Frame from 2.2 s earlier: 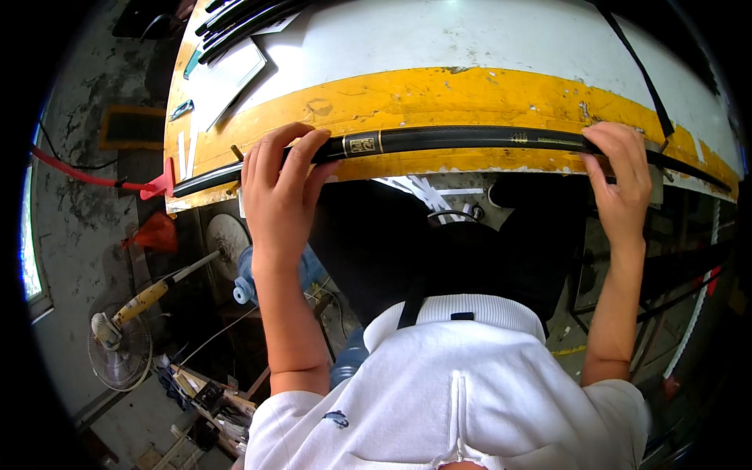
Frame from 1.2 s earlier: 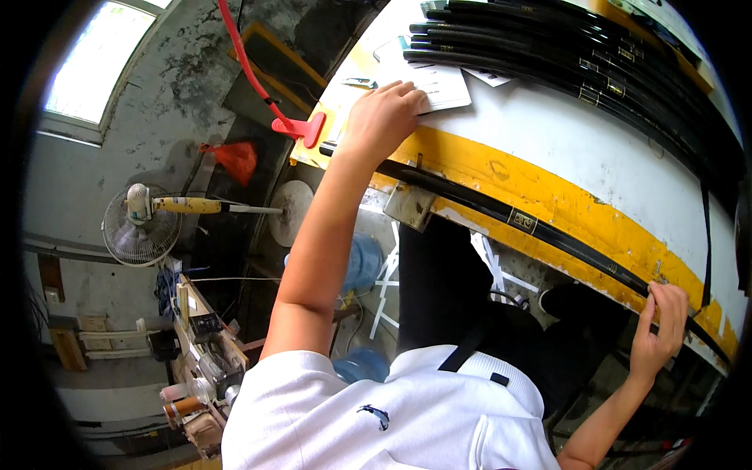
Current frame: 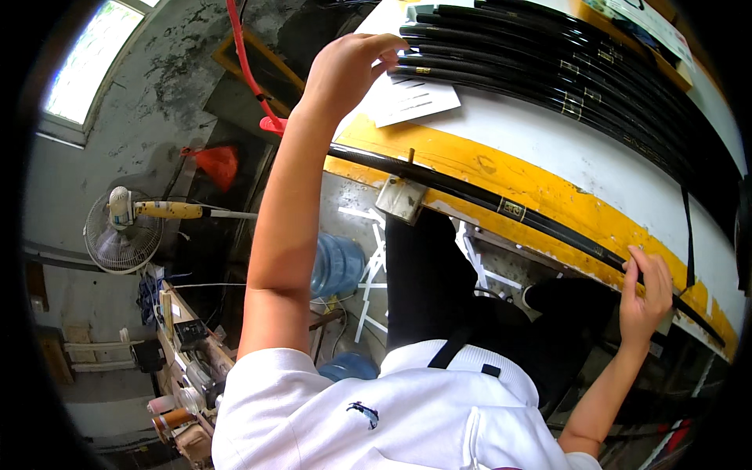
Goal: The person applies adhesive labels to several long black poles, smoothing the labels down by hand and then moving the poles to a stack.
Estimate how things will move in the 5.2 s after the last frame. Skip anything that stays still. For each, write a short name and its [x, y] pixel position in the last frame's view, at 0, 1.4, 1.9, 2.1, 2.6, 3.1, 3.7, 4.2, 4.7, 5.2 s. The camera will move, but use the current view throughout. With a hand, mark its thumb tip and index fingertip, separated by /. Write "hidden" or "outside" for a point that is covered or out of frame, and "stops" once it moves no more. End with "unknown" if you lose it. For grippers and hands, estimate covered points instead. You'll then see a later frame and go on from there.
white sheet of gold labels: [417, 101] [417, 101] [417, 101] [417, 101] [478, 61] [545, 140] [613, 235] [552, 277] [546, 280] [541, 289]
black pole with gold lettering: hidden hidden hidden hidden hidden hidden [522, 161] [586, 209] [596, 212] [596, 212]
black pole with gold bands: hidden hidden hidden hidden hidden hidden [607, 172] [588, 195] [601, 198] [601, 198]
left hand: [398, 63]/[402, 48] [415, 85]/[421, 78] [437, 98]/[437, 71] [453, 85]/[456, 71] [458, 74]/[450, 72] [471, 170]/[484, 167] [524, 268]/[535, 185] [514, 270]/[526, 255] [513, 290]/[530, 269] [524, 320]/[523, 260]
right hand: [634, 260]/[635, 252] [642, 254]/[644, 243] [600, 161]/[602, 122] [602, 149]/[602, 119] [602, 140]/[601, 122] [597, 123]/[594, 121] [644, 221]/[645, 179] [638, 232]/[642, 207] [623, 264]/[634, 234] [596, 289]/[619, 251]

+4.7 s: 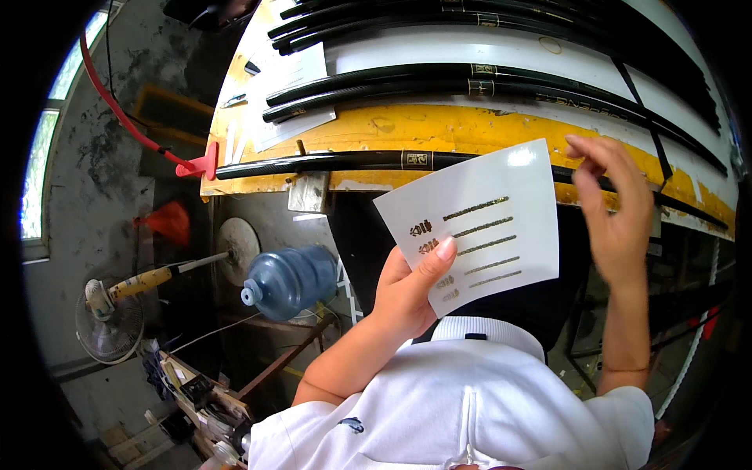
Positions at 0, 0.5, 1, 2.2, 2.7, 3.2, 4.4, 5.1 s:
white sheet of gold labels: [476, 226] [472, 239] [483, 239] [463, 273] [458, 271] [472, 262] [434, 174] [354, 73]
left hand: [446, 248]/[465, 217] [468, 278]/[454, 211] [475, 280]/[459, 212] [458, 335]/[480, 268] [459, 332]/[478, 270] [465, 311]/[474, 260] [410, 186]/[390, 129] [544, 268]/[538, 186]
right hand: [574, 175]/[575, 137] [550, 214]/[559, 162] [561, 219]/[576, 185] [541, 232]/[557, 207] [532, 231]/[552, 203] [549, 214]/[551, 194] [625, 243]/[613, 258] [621, 260]/[605, 275]

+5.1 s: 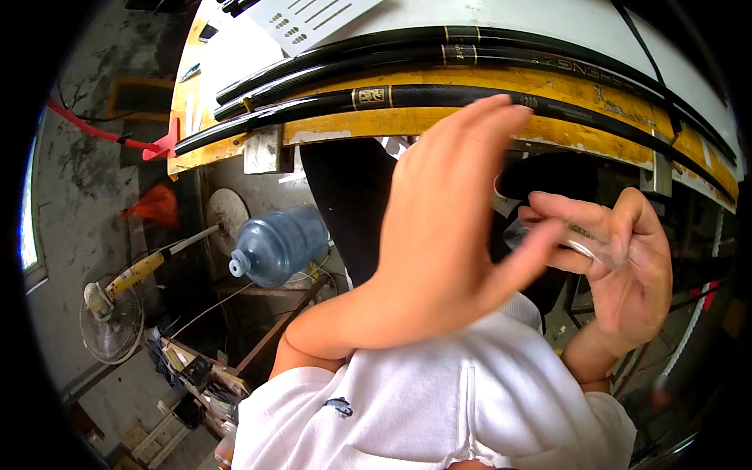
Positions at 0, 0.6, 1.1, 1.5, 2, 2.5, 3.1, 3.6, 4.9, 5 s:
clear label strip with gold print: [570, 235] [570, 218] [559, 192] [569, 150] [559, 115] stops
left hand: [540, 225]/[528, 118] [512, 201]/[501, 204] [504, 197]/[494, 191] [529, 148]/[509, 144] [523, 112]/[505, 117] [510, 118]/[500, 118] [509, 120]/[500, 120] [511, 120]/[501, 120] [511, 111]/[496, 117] [509, 112]/[495, 117]
right hand: [638, 222]/[616, 238] [663, 226]/[643, 242] [625, 201]/[633, 198] [629, 160]/[645, 153] [611, 132]/[630, 117] [608, 135]/[625, 117] [607, 137]/[626, 117] [605, 140]/[624, 119] [596, 140]/[615, 117] [596, 139]/[613, 117]

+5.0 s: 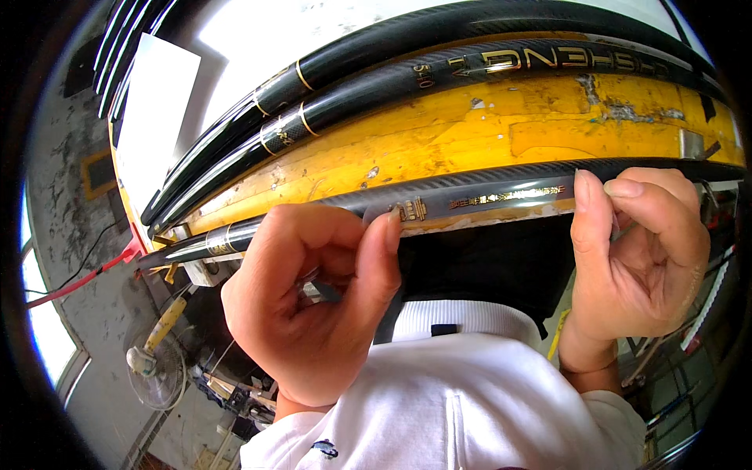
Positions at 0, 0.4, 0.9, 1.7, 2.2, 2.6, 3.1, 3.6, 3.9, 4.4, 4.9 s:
black pole with gold emblem: [353, 203] [353, 203] [353, 203] [353, 203] [353, 203] [353, 203] [353, 203] [347, 206] [334, 200] [438, 378] [488, 423]
clear label strip with gold print: [482, 199] [490, 194] [491, 193] [484, 193] [488, 193] [475, 198] [488, 184] [491, 169] [489, 179] [583, 290] [607, 344]
left hand: [389, 215]/[359, 241] [396, 214]/[366, 238] [397, 219]/[370, 241] [393, 213]/[362, 241] [399, 213]/[363, 243] [394, 210]/[367, 239] [390, 204]/[367, 229] [291, 217]/[290, 213] [285, 227]/[277, 198] [385, 356]/[376, 328] [455, 385]/[454, 361]
right hand: [581, 186]/[615, 175] [597, 184]/[623, 168] [598, 183]/[621, 169] [608, 184]/[619, 171] [608, 185]/[619, 170] [611, 200]/[615, 162] [487, 247]/[460, 184] [562, 224]/[564, 167] [461, 238]/[404, 191] unknown

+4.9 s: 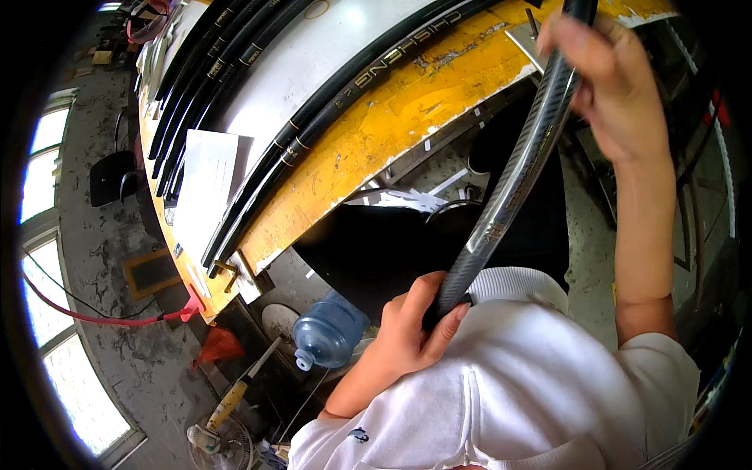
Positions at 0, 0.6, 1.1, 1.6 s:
black pole with gold emblem: [462, 274] [466, 249] [603, 185] [670, 179]
clear label strip with gold print: [521, 170] [535, 138] [697, 128] hidden
left hand: [462, 304]/[447, 277] [462, 288]/[447, 261] [480, 292]/[478, 242] [562, 245]/[585, 200]
right hand: [548, 41]/[534, 61] [480, 184]/[474, 127] [630, 147]/[621, 163] [667, 174]/[681, 178]

